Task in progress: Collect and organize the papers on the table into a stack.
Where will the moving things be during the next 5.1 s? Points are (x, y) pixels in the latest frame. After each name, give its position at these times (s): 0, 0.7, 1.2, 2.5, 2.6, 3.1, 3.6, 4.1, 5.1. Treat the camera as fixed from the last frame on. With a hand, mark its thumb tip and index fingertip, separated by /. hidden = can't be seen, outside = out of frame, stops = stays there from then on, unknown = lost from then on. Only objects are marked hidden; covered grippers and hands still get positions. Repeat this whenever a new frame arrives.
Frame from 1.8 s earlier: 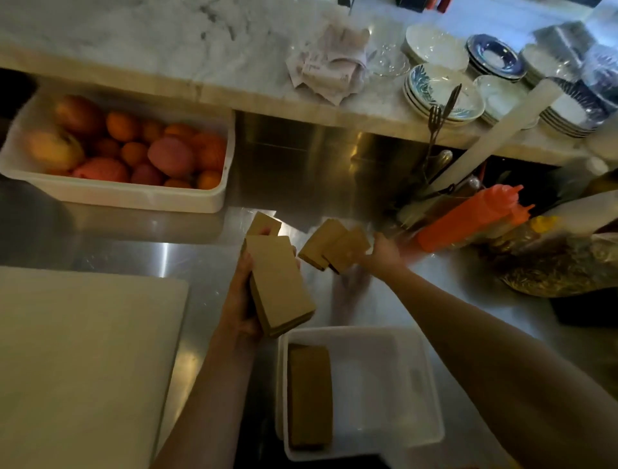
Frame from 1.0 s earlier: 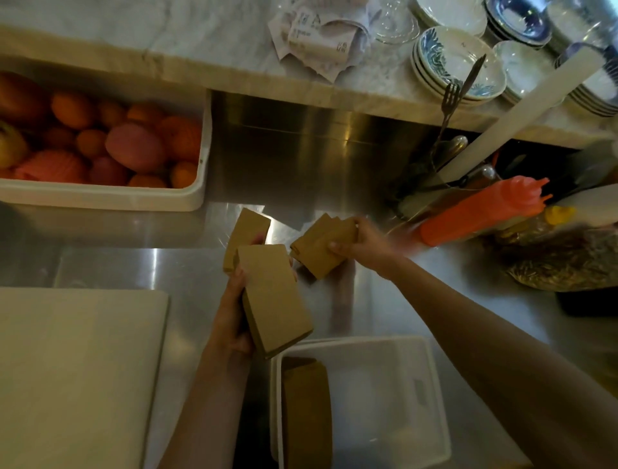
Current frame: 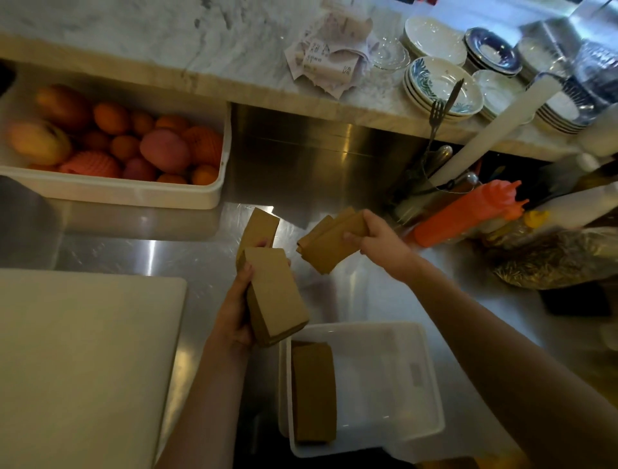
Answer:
thick stack of brown papers: (275, 294) (262, 352) (286, 365) (282, 280) (279, 279) (261, 273) (261, 275) (261, 283) (330, 359)
small bunch of brown papers: (333, 242) (302, 339) (301, 349) hidden hidden hidden hidden hidden hidden
small bunch of brown papers: (320, 240) (320, 240) (320, 240) (320, 240) (323, 240) (324, 242) (323, 245) (321, 247) (351, 302)
left hand: (260, 270)/(274, 252) (279, 334)/(298, 289) (277, 361)/(302, 300) (261, 257)/(279, 252) (258, 255)/(279, 249) (242, 248)/(261, 233) (237, 253)/(261, 240) (230, 268)/(259, 243) (348, 370)/(345, 289)
right hand: (345, 235)/(351, 218) (299, 320)/(286, 268) (286, 319)/(293, 301) (339, 234)/(356, 227) (335, 229)/(352, 226) (328, 238)/(345, 225) (325, 239)/(336, 218) (330, 240)/(337, 218) (397, 305)/(371, 256)

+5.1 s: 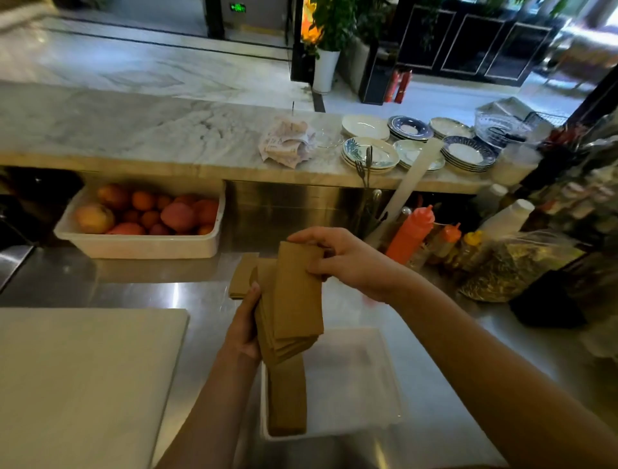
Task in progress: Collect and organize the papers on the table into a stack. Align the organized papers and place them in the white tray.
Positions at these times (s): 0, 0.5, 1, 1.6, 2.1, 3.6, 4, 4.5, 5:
thick stack of brown papers: (273, 314) (325, 315) (322, 311) (320, 319) (311, 317) (251, 268) (257, 267) (300, 253) (442, 310)
small bunch of brown papers: (298, 290) (317, 298) hidden hidden hidden hidden hidden hidden hidden
left hand: (268, 295)/(293, 280) (318, 313)/(318, 288) (331, 296)/(310, 273) (325, 287)/(314, 281) (327, 299)/(285, 290) (254, 255)/(254, 258) (263, 252)/(258, 265) (302, 243)/(300, 248) (453, 321)/(426, 279)
right hand: (305, 264)/(288, 238) (328, 274)/(321, 238) (339, 274)/(326, 265) (332, 283)/(322, 276) (327, 292)/(319, 283) (254, 253)/(251, 260) (261, 255)/(255, 264) (303, 245)/(307, 254) (445, 328)/(435, 294)

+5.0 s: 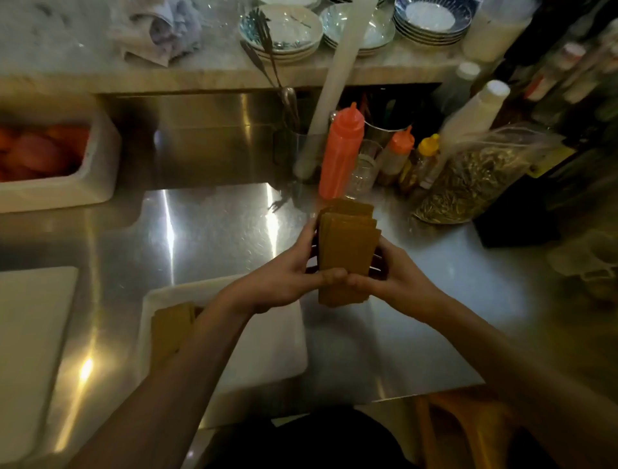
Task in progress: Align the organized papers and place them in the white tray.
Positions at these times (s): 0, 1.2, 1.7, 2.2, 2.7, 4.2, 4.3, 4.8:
thick stack of brown papers: (346, 253) (388, 300) (387, 299) (387, 304) (392, 302) (379, 300) stops
left hand: (348, 270)/(333, 213) (392, 331)/(361, 279) (390, 323)/(362, 277) (397, 317)/(359, 275) (398, 325)/(377, 271) (381, 326)/(352, 281) stops
right hand: (345, 277)/(344, 232) (390, 330)/(387, 277) (385, 324)/(386, 277) (380, 330)/(391, 272) (381, 329)/(399, 266) (376, 322)/(374, 279) stops

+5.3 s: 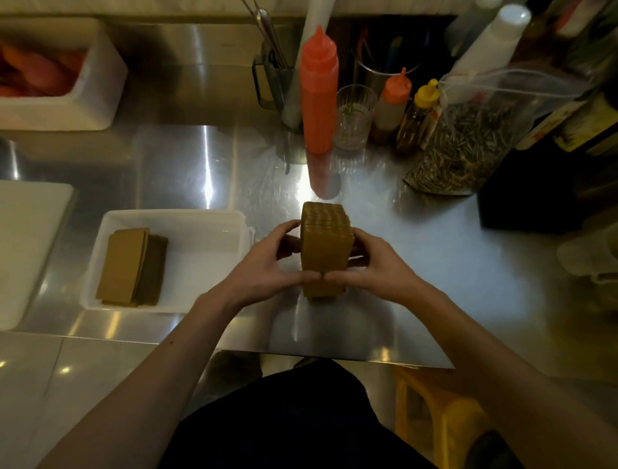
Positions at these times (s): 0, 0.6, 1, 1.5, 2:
thick stack of brown papers: (325, 248) (226, 239) (204, 252) (223, 259) (226, 259)
left hand: (321, 271)/(306, 223) (219, 248)/(216, 228) (192, 258)/(194, 249) (217, 261)/(217, 258) (222, 261)/(228, 256)
right hand: (324, 270)/(329, 229) (220, 241)/(231, 229) (227, 242)/(242, 239) (225, 240)/(226, 247) (223, 245)/(213, 254)

